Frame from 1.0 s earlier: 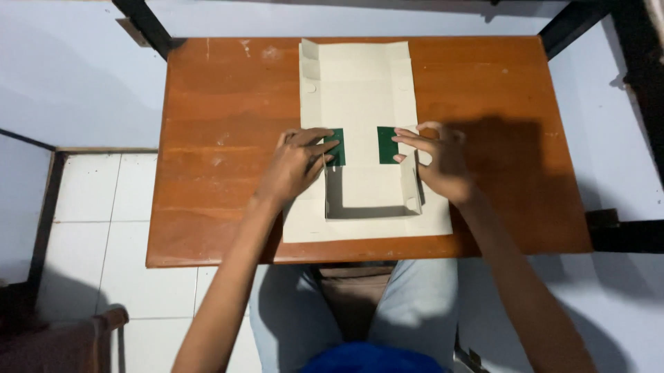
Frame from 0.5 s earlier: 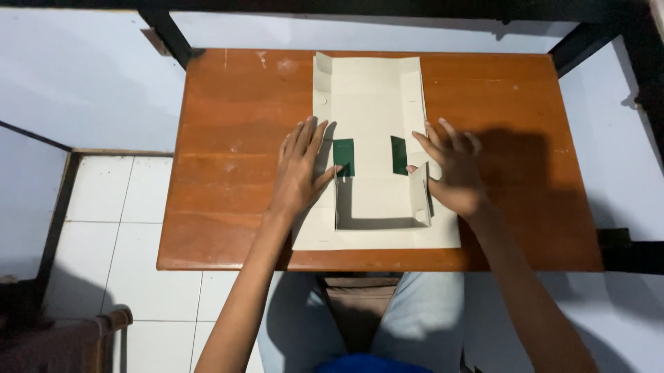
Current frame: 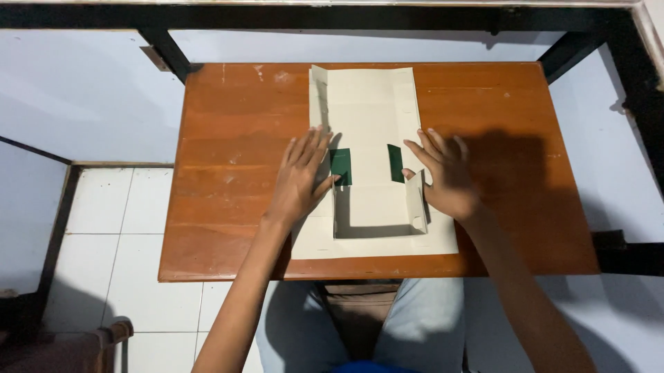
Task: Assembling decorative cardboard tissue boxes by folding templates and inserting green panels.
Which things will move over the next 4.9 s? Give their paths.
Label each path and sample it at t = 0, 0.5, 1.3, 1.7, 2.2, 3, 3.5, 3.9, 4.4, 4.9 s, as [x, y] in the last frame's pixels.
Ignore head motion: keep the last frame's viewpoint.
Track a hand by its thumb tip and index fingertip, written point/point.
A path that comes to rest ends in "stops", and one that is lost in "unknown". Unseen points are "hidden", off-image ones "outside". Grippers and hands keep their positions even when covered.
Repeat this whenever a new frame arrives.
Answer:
left hand: [341, 178]/[332, 134] [343, 163]/[350, 136] [353, 150]/[382, 139] [350, 151]/[380, 139] [349, 150]/[383, 136] [348, 151]/[384, 136] [350, 148]/[380, 131] [360, 135]/[356, 86] [365, 145]/[360, 102] [334, 139]/[318, 115]
right hand: [404, 170]/[406, 141] [411, 158]/[407, 137] [399, 139]/[394, 112] [396, 139]/[387, 108] [402, 116]/[404, 85] [394, 108]/[384, 89] [385, 113]/[377, 93] [380, 118]/[379, 94] [377, 124]/[379, 92] [408, 107]/[421, 123]

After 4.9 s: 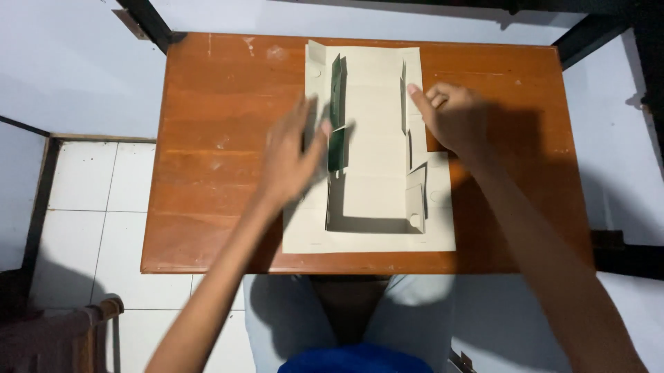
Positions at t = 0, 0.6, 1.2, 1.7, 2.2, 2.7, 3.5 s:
cream and green cardboard box template: [371, 145] [377, 151] [390, 170] [386, 176] [390, 178] [386, 173] [398, 183]
left hand: [330, 127]/[313, 97] [327, 188]/[323, 144] [352, 182]/[317, 154] [428, 209]/[419, 195] [417, 198]/[412, 194] [416, 196]/[409, 192] [428, 213]/[421, 194]
right hand: [412, 91]/[425, 109] [417, 121]/[423, 134] [420, 173]/[441, 152] [415, 177]/[435, 158] [431, 179]/[432, 182] [427, 181]/[425, 197] [429, 216]/[428, 193]

